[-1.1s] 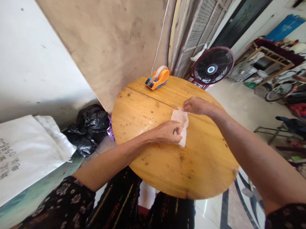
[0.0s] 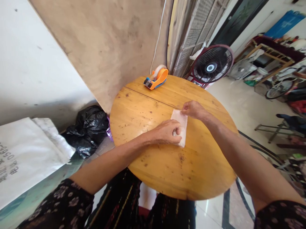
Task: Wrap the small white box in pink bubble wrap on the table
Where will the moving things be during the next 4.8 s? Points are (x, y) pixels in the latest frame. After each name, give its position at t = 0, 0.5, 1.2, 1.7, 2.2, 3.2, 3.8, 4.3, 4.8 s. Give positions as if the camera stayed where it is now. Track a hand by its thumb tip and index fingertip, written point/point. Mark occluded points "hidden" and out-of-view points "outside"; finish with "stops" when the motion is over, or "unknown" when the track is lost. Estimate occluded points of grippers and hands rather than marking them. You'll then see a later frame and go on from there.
pink bubble wrap sheet: (181, 123) (181, 124) (181, 123) (180, 124) (180, 124) (181, 121) (182, 127) (183, 130) (181, 137)
right hand: (183, 112)/(183, 113) (183, 113)/(182, 111) (182, 114)/(179, 112) (182, 114)/(179, 111) (181, 114)/(179, 112) (184, 108)/(187, 102) (186, 119)/(187, 111) (190, 125)/(191, 116) (191, 138)/(193, 128)

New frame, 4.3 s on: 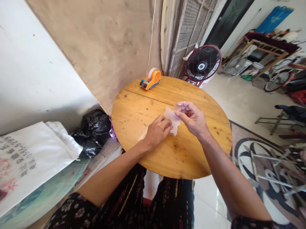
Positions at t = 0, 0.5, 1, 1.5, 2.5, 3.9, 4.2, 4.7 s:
pink bubble wrap sheet: (173, 120) (171, 125) (170, 127) (169, 127) (173, 132) (173, 132) (173, 129) (174, 126)
left hand: (171, 126)/(172, 126) (170, 126)/(167, 128) (165, 133)/(167, 128) (165, 131)/(167, 129) (168, 132)/(173, 131) (168, 134)/(174, 129) (172, 128)/(172, 128) (171, 121)/(167, 115)
right hand: (176, 112)/(177, 106) (177, 123)/(179, 116) (176, 128)/(177, 121) (175, 132)/(174, 125) (180, 141)/(178, 132) (177, 135)/(175, 130) (178, 131)/(174, 126) (173, 130)/(178, 119)

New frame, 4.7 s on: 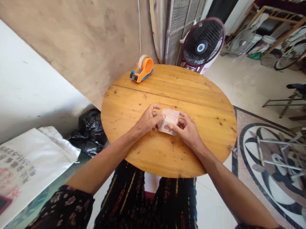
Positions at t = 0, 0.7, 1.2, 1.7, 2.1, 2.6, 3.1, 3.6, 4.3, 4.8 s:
left hand: (165, 117)/(161, 109) (166, 123)/(168, 117) (165, 124)/(166, 119) (164, 123)/(166, 118) (166, 123)/(165, 119) (167, 123)/(167, 110) (166, 124)/(170, 119) (167, 125)/(170, 119) (167, 126)/(172, 118) (169, 126)/(173, 120)
right hand: (168, 126)/(174, 113) (168, 127)/(173, 117) (167, 126)/(167, 119) (167, 125)/(166, 120) (167, 127)/(166, 119) (167, 127)/(167, 119) (170, 129)/(181, 109) (168, 127)/(168, 118) (169, 128)/(169, 115) (170, 127)/(170, 115)

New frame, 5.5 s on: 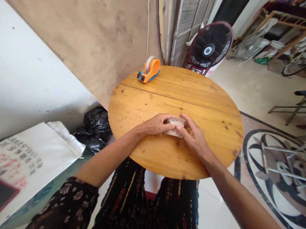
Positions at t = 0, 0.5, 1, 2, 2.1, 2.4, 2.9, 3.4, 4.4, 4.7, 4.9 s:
small white box: (175, 128) (175, 129) (174, 129) (173, 129) (173, 128) (173, 125) (175, 125) (174, 124) stops
left hand: (175, 128)/(183, 121) (175, 128)/(182, 121) (175, 127)/(181, 122) (177, 124)/(181, 121) (176, 124)/(181, 121) (174, 119)/(177, 122) (174, 118)/(178, 121) (174, 118)/(177, 122) (172, 130)/(176, 116) stops
right hand: (178, 126)/(179, 115) (181, 121)/(177, 119) (180, 119)/(178, 121) (179, 126)/(176, 126) (179, 127)/(175, 125) (176, 132)/(173, 122) (175, 134)/(183, 110) (175, 130)/(179, 115) (176, 130)/(182, 111) (175, 129)/(179, 113) (176, 129)/(175, 118)

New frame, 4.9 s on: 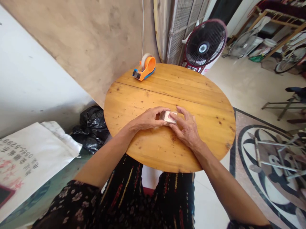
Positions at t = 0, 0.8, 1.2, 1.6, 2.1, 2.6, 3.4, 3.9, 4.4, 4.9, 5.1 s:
left hand: (167, 124)/(171, 111) (167, 125)/(171, 111) (165, 125)/(168, 108) (165, 125)/(168, 108) (163, 123)/(167, 111) (162, 123)/(167, 112) (160, 121)/(160, 121) (159, 119)/(160, 122) (159, 122)/(166, 109) (161, 122)/(168, 119) (162, 121)/(169, 115)
right hand: (171, 125)/(170, 114) (172, 128)/(173, 119) (172, 126)/(179, 106) (178, 125)/(182, 109) (177, 125)/(176, 126) (184, 122)/(182, 118) (172, 124)/(175, 113) (171, 124)/(173, 116) (171, 127)/(179, 111) (173, 124)/(175, 112) (174, 123)/(176, 111)

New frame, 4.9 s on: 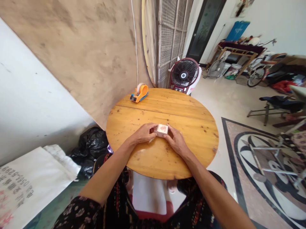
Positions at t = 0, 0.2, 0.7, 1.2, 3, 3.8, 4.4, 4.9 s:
left hand: (155, 134)/(160, 131) (155, 133)/(160, 128) (155, 133)/(160, 125) (153, 133)/(159, 124) unknown
right hand: (165, 135)/(165, 124) (166, 134)/(166, 124) (167, 134)/(168, 123) (165, 137)/(170, 123) (167, 130)/(170, 122) (166, 134)/(168, 122) (167, 133)/(168, 121) (174, 128)/(173, 121)

